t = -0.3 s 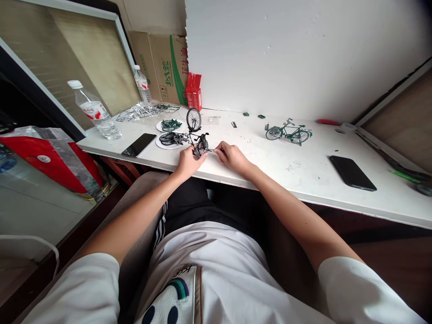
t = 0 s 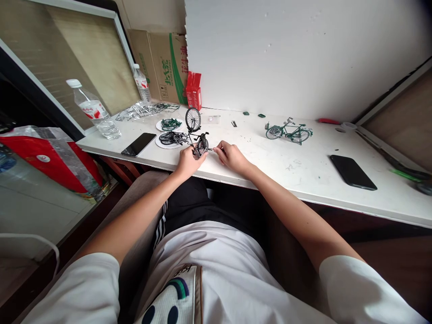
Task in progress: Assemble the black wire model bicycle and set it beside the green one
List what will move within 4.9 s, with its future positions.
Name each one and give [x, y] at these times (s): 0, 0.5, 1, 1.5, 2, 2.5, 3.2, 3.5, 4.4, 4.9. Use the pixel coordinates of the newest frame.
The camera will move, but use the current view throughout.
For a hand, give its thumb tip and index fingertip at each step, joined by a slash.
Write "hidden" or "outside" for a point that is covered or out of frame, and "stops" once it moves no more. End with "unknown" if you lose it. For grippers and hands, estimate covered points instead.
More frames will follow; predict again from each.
black wire model bicycle: [197, 138] [198, 139] [201, 133] [208, 132] [220, 130] [230, 126] [234, 131] [232, 129] [227, 124] [230, 123]
small screwdriver: [213, 149] [213, 149] [217, 152] [222, 154] stops
left hand: [207, 154]/[203, 151] [207, 154]/[203, 152] [209, 151]/[205, 147] [214, 154]/[211, 146] [217, 153]/[210, 139] [216, 144]/[213, 137] [218, 145]/[217, 140] [218, 144]/[215, 137] [220, 144]/[214, 137] [221, 150]/[212, 138]
right hand: [213, 148]/[217, 154] [212, 146]/[217, 154] [226, 147]/[229, 150] [219, 138]/[221, 131] [218, 143]/[215, 143] [222, 136]/[221, 136] [224, 140]/[221, 134] [224, 138]/[222, 135] [220, 135]/[218, 136] [219, 134]/[219, 136]

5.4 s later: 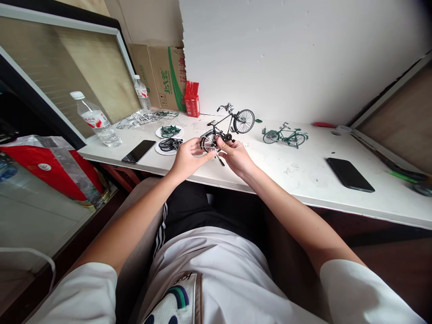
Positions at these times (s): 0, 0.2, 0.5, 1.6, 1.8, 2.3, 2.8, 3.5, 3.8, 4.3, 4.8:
black wire model bicycle: [224, 130] [226, 128] [228, 127] [210, 140] [211, 147] [211, 156] [196, 136] stops
left hand: [218, 153]/[211, 143] [215, 146]/[210, 142] [211, 141]/[206, 143] [193, 141]/[185, 122] [196, 150]/[188, 118] [198, 151]/[196, 145] [187, 128]/[185, 131] [187, 130]/[185, 132] [187, 129]/[185, 134] [189, 134]/[188, 133] [190, 134]/[187, 133]
right hand: [216, 138]/[216, 144] [216, 139]/[218, 142] [217, 139]/[218, 140] [216, 137]/[215, 149] [214, 144]/[218, 157] [211, 157]/[213, 169] [235, 122]/[213, 139] [220, 135]/[220, 143] [220, 135]/[220, 144] [219, 136]/[221, 145] [217, 138]/[219, 144]

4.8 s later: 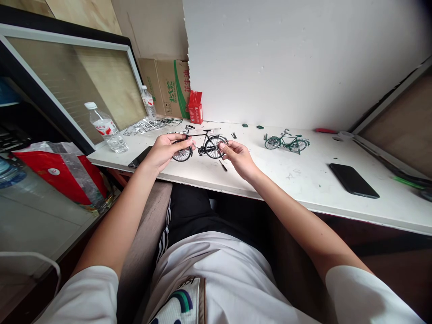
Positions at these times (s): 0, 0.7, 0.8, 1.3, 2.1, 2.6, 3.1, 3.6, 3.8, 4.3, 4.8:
black wire model bicycle: [199, 145] [196, 143] [196, 143] [197, 145] [194, 138] [197, 145] [200, 152] [204, 155] [206, 154] [210, 155] [230, 150]
left hand: [194, 141]/[191, 140] [194, 140]/[188, 138] [194, 140]/[188, 138] [195, 141]/[189, 140] [191, 136]/[185, 134] [195, 141]/[190, 140] [200, 146]/[194, 144] [210, 153]/[203, 149] [209, 151]/[202, 147] [209, 151]/[202, 146] [211, 155]/[207, 144]
right hand: [220, 144]/[222, 150] [223, 143]/[222, 143] [222, 143]/[223, 145] [225, 142]/[223, 145] [217, 149]/[217, 152] [216, 151]/[213, 149] [209, 161]/[205, 160] [206, 166]/[205, 165] [211, 158]/[211, 159] [220, 148]/[218, 137] [241, 141]/[239, 140]

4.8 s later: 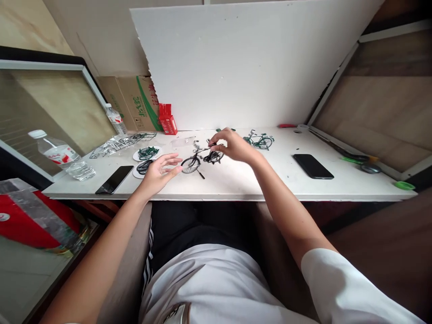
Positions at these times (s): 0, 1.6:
black wire model bicycle: [203, 157] [262, 146]
left hand: [182, 167]/[178, 156] [131, 176]/[121, 173]

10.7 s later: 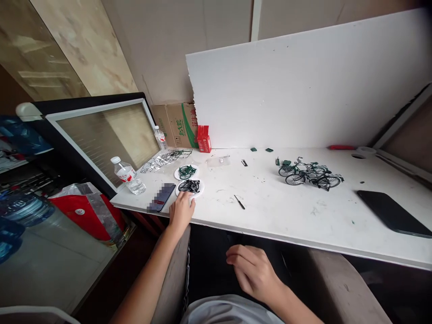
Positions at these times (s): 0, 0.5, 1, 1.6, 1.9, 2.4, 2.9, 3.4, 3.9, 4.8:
white plate of black bicycle parts: [190, 188] [190, 188] [190, 188] [191, 188] [192, 187] [191, 187] [192, 187] [192, 188] [200, 192] [204, 189]
left hand: [192, 199]/[193, 196] [190, 191]/[195, 187] [187, 185]/[188, 183] [188, 191]/[189, 180] [190, 189]/[191, 181] [189, 188]/[188, 177] [190, 187]/[188, 180] [191, 185]/[185, 188] [195, 185]/[192, 188] [192, 190]/[191, 189]
right hand: [239, 257]/[229, 264] [242, 221]/[229, 225] [248, 207]/[238, 210] [251, 205]/[243, 207] [250, 205]/[242, 207] stops

